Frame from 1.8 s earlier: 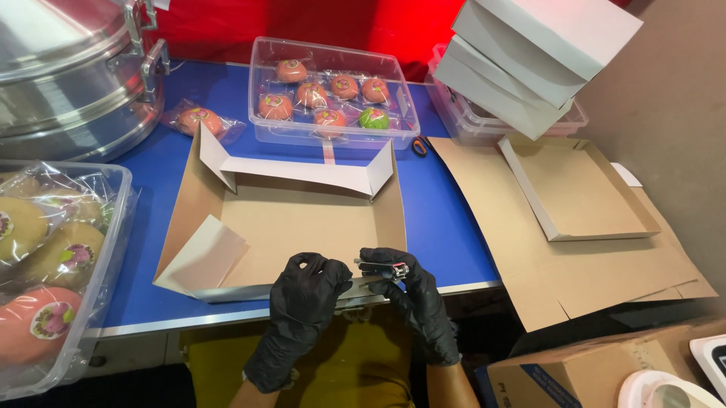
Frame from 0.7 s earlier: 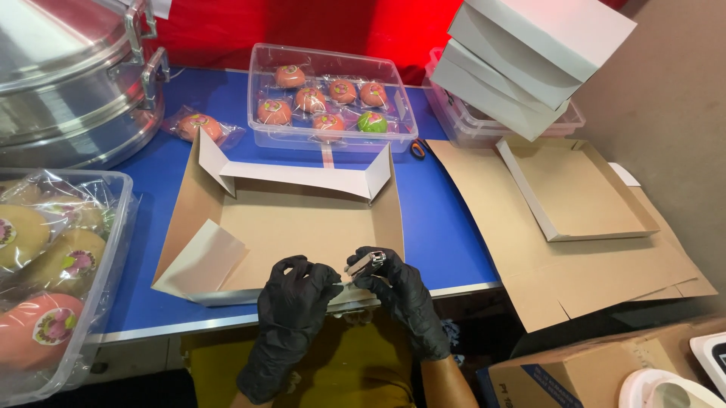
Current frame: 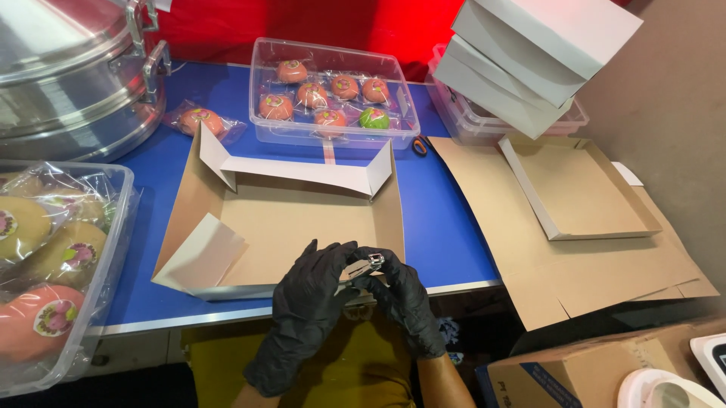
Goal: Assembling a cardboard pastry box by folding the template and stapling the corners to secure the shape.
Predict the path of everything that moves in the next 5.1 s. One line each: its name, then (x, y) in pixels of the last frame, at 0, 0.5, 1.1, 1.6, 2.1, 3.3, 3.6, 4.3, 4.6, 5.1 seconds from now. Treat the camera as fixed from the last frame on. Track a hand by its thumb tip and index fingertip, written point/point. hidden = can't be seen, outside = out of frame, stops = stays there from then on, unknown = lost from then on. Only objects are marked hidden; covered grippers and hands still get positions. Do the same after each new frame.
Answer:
deep cardboard pastry box: (293, 227) (291, 226) (292, 229) (307, 229) (324, 228) (348, 218) stops
small metal and red stapler: (362, 267) (361, 268) (367, 269) (384, 266) (398, 263) (361, 259) (356, 262) (380, 266) (370, 269) (356, 269)
left hand: (365, 289)/(355, 248) (355, 280)/(344, 251) (357, 275)/(350, 253) (317, 297)/(312, 258) (270, 289)/(252, 250) (314, 280)/(320, 256) (315, 286)/(322, 273) (322, 285)/(330, 275) stops
right hand: (358, 278)/(358, 253) (357, 276)/(356, 254) (358, 279)/(361, 264) (377, 270)/(373, 263) (388, 270)/(385, 252) (354, 270)/(355, 244) (347, 271)/(346, 249) (370, 275)/(371, 250) (358, 278)/(358, 252) (350, 279)/(354, 248)

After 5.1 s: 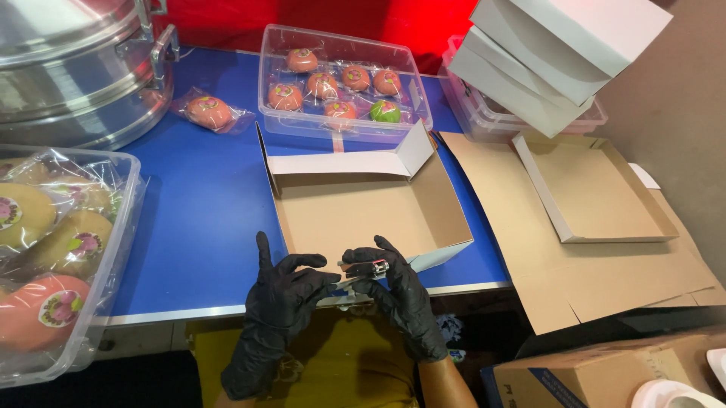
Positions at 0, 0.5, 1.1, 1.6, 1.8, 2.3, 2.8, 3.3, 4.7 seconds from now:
deep cardboard pastry box: (358, 213) (358, 213) (358, 214) (359, 214) (359, 213) (357, 209) (350, 216) (349, 216) (373, 239)
small metal and red stapler: (365, 270) (362, 268) (362, 268) (361, 268) (361, 268) (359, 270) (344, 280) (348, 282) (468, 265)
left hand: (328, 282)/(336, 273) (330, 285)/(330, 266) (328, 284)/(326, 264) (361, 291)/(350, 245) (358, 278)/(347, 246) (352, 289)/(339, 255) (350, 294)/(337, 258) (356, 309)/(357, 288) (418, 354)/(420, 331)
right hand: (359, 280)/(364, 248) (358, 278)/(356, 257) (358, 276)/(357, 257) (362, 276)/(362, 253) (360, 277)/(362, 253) (358, 280)/(361, 254) (345, 287)/(344, 265) (341, 292)/(346, 276) (460, 270)/(458, 251)

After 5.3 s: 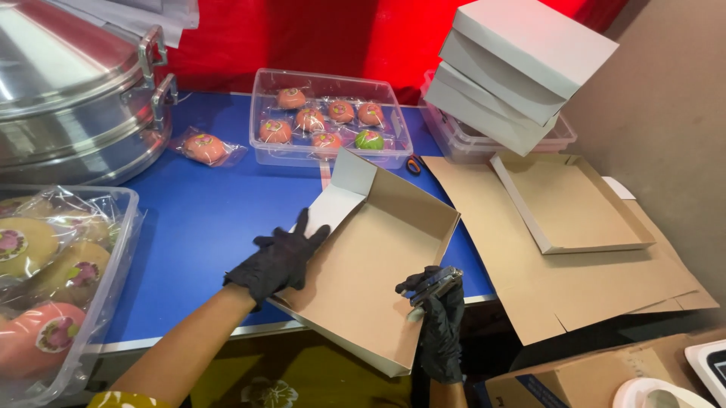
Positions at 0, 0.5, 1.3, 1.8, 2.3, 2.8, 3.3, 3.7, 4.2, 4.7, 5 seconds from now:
deep cardboard pastry box: (363, 258) (344, 259) (343, 229) (338, 232) (344, 234) (349, 233) (263, 257) (253, 250) (252, 249) stops
small metal and red stapler: (434, 288) (439, 278) (348, 322) (344, 312) (358, 308) (322, 355) (379, 346) (386, 286) (381, 290) stops
left hand: (301, 282)/(327, 226) (261, 293)/(272, 246) (296, 283)/(297, 259) (272, 275)/(275, 275) (280, 310)/(298, 286) (324, 330)/(317, 305) (331, 323)/(344, 315) (346, 287)/(346, 270) (341, 289)/(345, 270) (338, 289)/(346, 272) (335, 285)/(347, 270)
right hand: (426, 290)/(426, 270) (430, 279)/(428, 260) (338, 316)/(347, 302) (344, 302)/(345, 306) (373, 304)/(359, 297) (331, 373)/(327, 317) (366, 328)/(365, 318) (372, 277)/(378, 277) (367, 280)/(372, 280) (370, 277)/(378, 280) (372, 281)/(373, 273)

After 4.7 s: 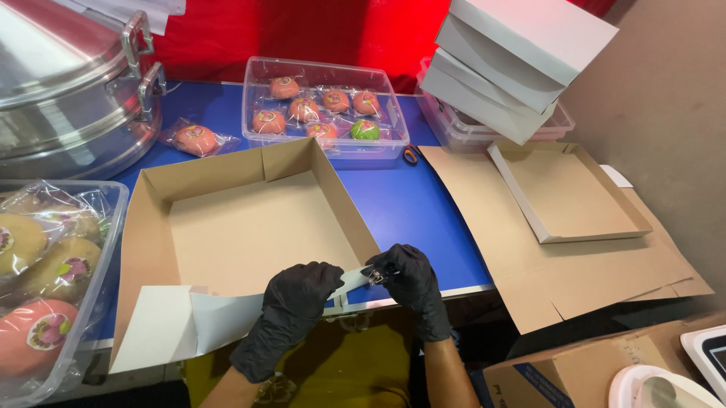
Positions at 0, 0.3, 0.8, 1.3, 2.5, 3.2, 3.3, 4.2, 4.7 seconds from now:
deep cardboard pastry box: (244, 243) (242, 242) (247, 240) (268, 229) stops
small metal and red stapler: (378, 274) (378, 278) (383, 279) (391, 279) (374, 291) (400, 277) (396, 277) (366, 281) (365, 282)
left hand: (335, 278)/(344, 261) (333, 275)/(344, 259) (323, 274)/(343, 264) (342, 280)/(341, 268) (329, 277)/(337, 277) (339, 283)/(337, 271) (339, 282)/(335, 269) (320, 293)/(336, 281) (327, 287)/(332, 283)
right hand: (367, 265)/(376, 269) (370, 269)/(371, 262) (375, 271)/(378, 262) (391, 271)/(388, 269) (377, 278)/(369, 268) (399, 271)/(379, 271) (389, 278)/(372, 262) (355, 293)/(352, 274) (351, 295)/(346, 270)

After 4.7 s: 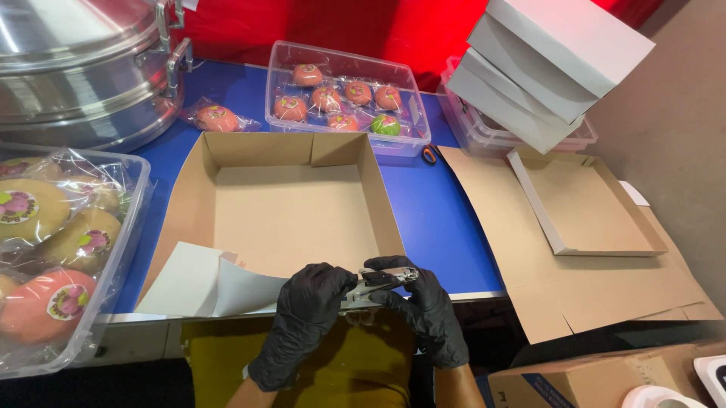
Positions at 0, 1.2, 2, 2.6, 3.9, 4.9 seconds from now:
deep cardboard pastry box: (282, 221) (284, 222) (283, 221) (284, 221) (329, 224) (331, 225)
small metal and red stapler: (386, 280) (380, 275) (377, 275) (377, 278) (456, 246) (366, 283)
left hand: (340, 281)/(346, 278) (347, 285)/(346, 277) (362, 293)/(363, 277) (355, 290)/(357, 267) (389, 271)/(394, 251) (247, 333)/(242, 322)
right hand: (370, 292)/(367, 267) (364, 292)/(360, 267) (371, 282)/(366, 261) (372, 285)/(374, 269) (437, 246)/(431, 250) (352, 289)/(359, 280)

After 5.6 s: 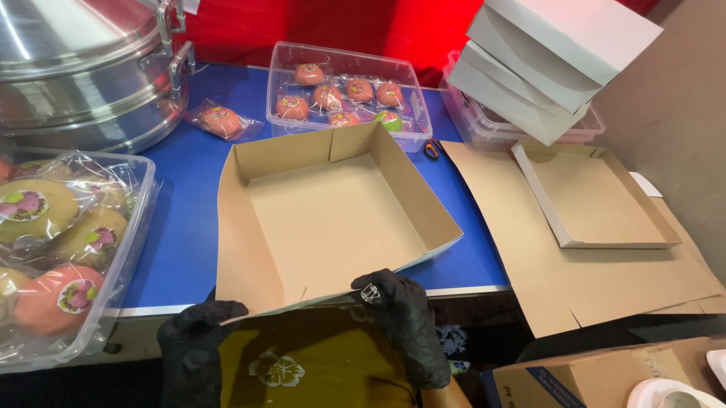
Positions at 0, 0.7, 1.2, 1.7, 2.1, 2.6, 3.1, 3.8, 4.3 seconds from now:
deep cardboard pastry box: (327, 221) (343, 222) (340, 224) (346, 220) (347, 218) (346, 217) (347, 215) (349, 208) (353, 204)
small metal and red stapler: (371, 294) (362, 286) (364, 298) (365, 287) (384, 280) (358, 291) (355, 287) (438, 281) (354, 313)
left hand: (231, 319)/(226, 306) (282, 331)/(289, 338) (293, 324)/(267, 334) (292, 341)/(299, 291) (329, 302)/(318, 291) (323, 293)/(312, 295) (324, 289)/(318, 284) (329, 278)/(321, 279) (327, 277)/(325, 277)
right hand: (352, 311)/(357, 287) (350, 297)/(360, 289) (350, 311)/(351, 289) (349, 302)/(356, 283) (370, 281)/(370, 283) (362, 291)/(354, 280) (367, 279)/(355, 273) (434, 268)/(430, 267) (344, 321)/(343, 301)

